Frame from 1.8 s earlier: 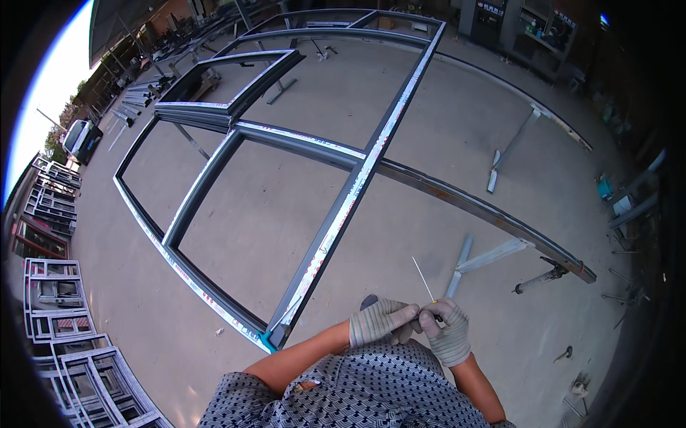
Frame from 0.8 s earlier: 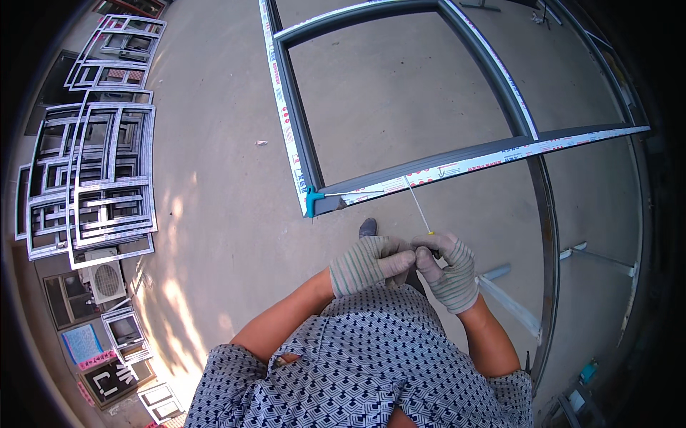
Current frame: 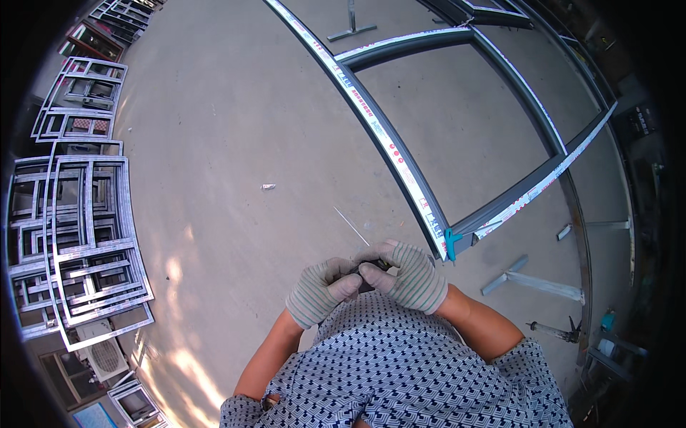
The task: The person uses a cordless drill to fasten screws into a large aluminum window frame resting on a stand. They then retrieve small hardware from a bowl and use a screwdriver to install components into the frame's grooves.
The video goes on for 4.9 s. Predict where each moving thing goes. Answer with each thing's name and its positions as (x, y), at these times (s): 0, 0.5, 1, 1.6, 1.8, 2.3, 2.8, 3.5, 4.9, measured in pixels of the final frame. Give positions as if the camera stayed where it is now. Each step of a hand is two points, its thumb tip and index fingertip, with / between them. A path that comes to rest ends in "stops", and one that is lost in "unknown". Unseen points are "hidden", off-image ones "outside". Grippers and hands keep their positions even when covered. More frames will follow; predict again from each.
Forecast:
yellow and black screwdriver: (370, 247) (310, 170) (357, 74) (401, 130) (400, 131) (394, 133) (395, 130) (395, 129) hidden
hinged dark aluminum window sash: (495, 11) (495, 11) (495, 11) (495, 11) (495, 11) outside outside outside outside
small black plastic corner piece: (370, 267) (303, 186) (340, 78) (387, 121) (387, 121) (383, 123) (384, 121) (385, 117) hidden
left hand: (359, 278)/(358, 275) (298, 192)/(298, 200) (311, 60)/(316, 82) outside (483, 1)/(480, 5) (500, 15)/(494, 21) (503, 12)/(493, 14) outside outside
right hand: (365, 271)/(361, 259) (301, 188)/(301, 180) (345, 76)/(345, 79) (384, 124)/(394, 126) (384, 124)/(392, 123) (378, 129)/(390, 124) (379, 127)/(391, 121) (377, 124)/(393, 118) unknown

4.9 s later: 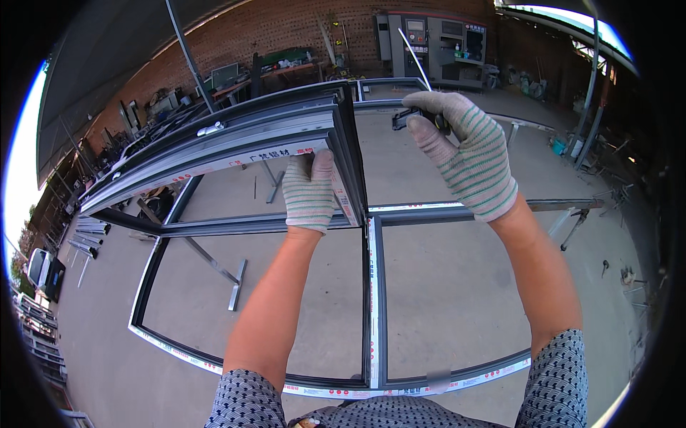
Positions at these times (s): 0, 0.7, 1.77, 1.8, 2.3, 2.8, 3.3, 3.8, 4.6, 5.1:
yellow and black screwdriver: (432, 93) (379, 95) (377, 97) (376, 97) (378, 98) (377, 99) (370, 103) (366, 105) (386, 72) (364, 85)
hinged dark aluminum window sash: (230, 166) (210, 175) (202, 184) (200, 185) (201, 184) (215, 180) (184, 184) (190, 186) (191, 189) (181, 188)
small black plastic corner piece: (401, 120) (359, 127) (364, 124) (363, 125) (366, 125) (366, 126) (353, 126) (345, 127) (358, 127) (354, 126)
left hand: (328, 150)/(326, 154) (351, 189)/(347, 188) (362, 192)/(358, 183) (362, 192)/(359, 183) (362, 193)/(360, 184) (356, 203)/(340, 192) (339, 143)/(319, 94) (352, 149)/(335, 108) (349, 146)/(336, 120) (355, 143)/(341, 118)
right hand: (409, 128)/(412, 103) (368, 132)/(360, 107) (367, 136)/(353, 105) (367, 135)/(353, 106) (368, 134)/(354, 103) (370, 132)/(350, 104) (360, 134)/(345, 108) (373, 132)/(342, 107) (379, 107)/(357, 53) (358, 118)/(350, 76)

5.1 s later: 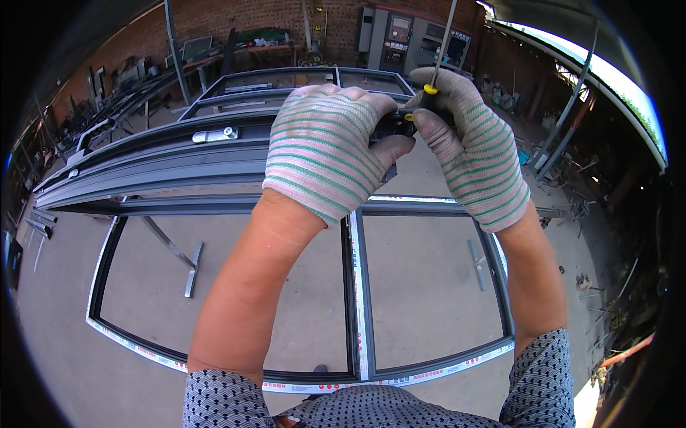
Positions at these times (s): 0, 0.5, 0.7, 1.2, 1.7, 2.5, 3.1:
yellow and black screwdriver: (431, 89) (442, 102) (513, 77) (460, 110) (458, 113) (483, 109) (492, 146)
hinged dark aluminum window sash: (214, 166) (217, 166) (217, 170) (218, 169) (222, 165) (222, 166) (230, 169)
small black plastic corner piece: (398, 123) (406, 122) (409, 126) (411, 128) stops
left hand: (399, 141)/(388, 112) (400, 141)/(392, 110) (400, 144)/(389, 116) (404, 146)/(391, 116) (408, 145)/(394, 113) (409, 167)/(396, 101) (407, 156)/(397, 95)
right hand: (415, 119)/(418, 75) (420, 116)/(428, 97) (481, 91)/(487, 66) (435, 118)/(444, 104) (431, 121)/(441, 108) (437, 121)/(448, 102) (473, 147)/(473, 139)

